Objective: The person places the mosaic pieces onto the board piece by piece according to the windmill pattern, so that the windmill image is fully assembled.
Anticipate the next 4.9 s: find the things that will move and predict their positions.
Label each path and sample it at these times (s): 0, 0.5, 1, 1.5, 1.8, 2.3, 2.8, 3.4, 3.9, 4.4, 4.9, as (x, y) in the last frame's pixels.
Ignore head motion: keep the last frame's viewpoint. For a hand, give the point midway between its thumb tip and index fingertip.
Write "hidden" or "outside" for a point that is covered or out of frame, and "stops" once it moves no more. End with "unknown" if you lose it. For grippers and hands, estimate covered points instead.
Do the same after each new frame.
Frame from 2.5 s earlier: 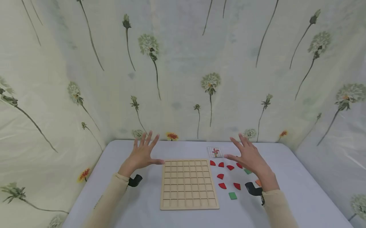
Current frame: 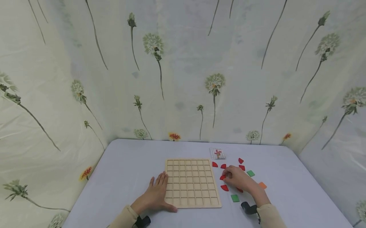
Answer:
red quarter-circle mosaic piece: (223, 177) (219, 173) (205, 163) (194, 164) (191, 166) (189, 167) stops
right hand: (228, 176) (224, 171) (212, 162) (201, 163) (198, 164) (197, 165) (196, 165) (195, 165) (196, 165) (197, 164) (215, 161)

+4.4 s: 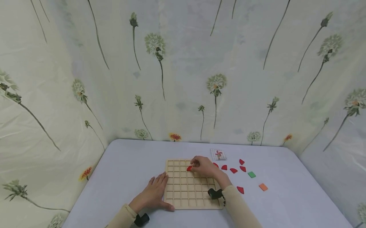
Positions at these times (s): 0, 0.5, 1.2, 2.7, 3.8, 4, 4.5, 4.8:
red quarter-circle mosaic piece: (224, 167) (224, 167) (224, 167) (224, 168) (216, 163) (211, 165) (196, 169) (191, 172)
right hand: (198, 165) (216, 161) (230, 162) (230, 166) (222, 163) (216, 164) (203, 168) (197, 170)

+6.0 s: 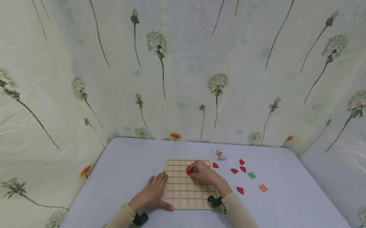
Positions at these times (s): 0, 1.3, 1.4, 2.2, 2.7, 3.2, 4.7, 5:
right hand: (196, 171) (205, 168) (209, 167) (237, 167) (239, 168) (239, 168) (239, 169) (237, 167)

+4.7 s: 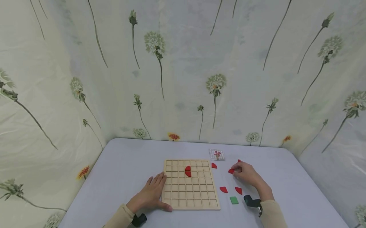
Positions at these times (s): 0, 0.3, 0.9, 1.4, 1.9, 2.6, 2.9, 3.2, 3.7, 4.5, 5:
red quarter-circle mosaic piece: (232, 171) (230, 169) (211, 167) (197, 172) (195, 174) stops
right hand: (237, 169) (235, 167) (217, 166) (204, 170) (202, 171) (203, 171) (203, 171) (204, 168) (218, 160) (219, 163) (219, 163)

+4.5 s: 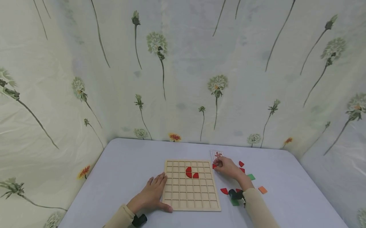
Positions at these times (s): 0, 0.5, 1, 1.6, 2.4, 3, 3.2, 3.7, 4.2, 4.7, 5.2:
red quarter-circle mosaic piece: (214, 167) (215, 166) (216, 165) (210, 165) (203, 174) stops
right hand: (220, 164) (220, 164) (220, 164) (215, 165) (207, 172) (207, 173) (207, 173) (207, 173) (217, 168) (240, 164) (248, 167)

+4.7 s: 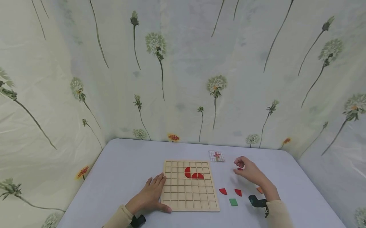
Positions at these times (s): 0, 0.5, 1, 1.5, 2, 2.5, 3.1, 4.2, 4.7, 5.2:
red quarter-circle mosaic piece: (240, 169) (240, 169) (240, 170) (240, 170) (238, 171) (232, 171) (230, 171) (207, 170) (195, 175) (188, 178)
right hand: (239, 164) (247, 168) (246, 168) (246, 169) (244, 170) (238, 171) (235, 171) (213, 170) (201, 174) (194, 177)

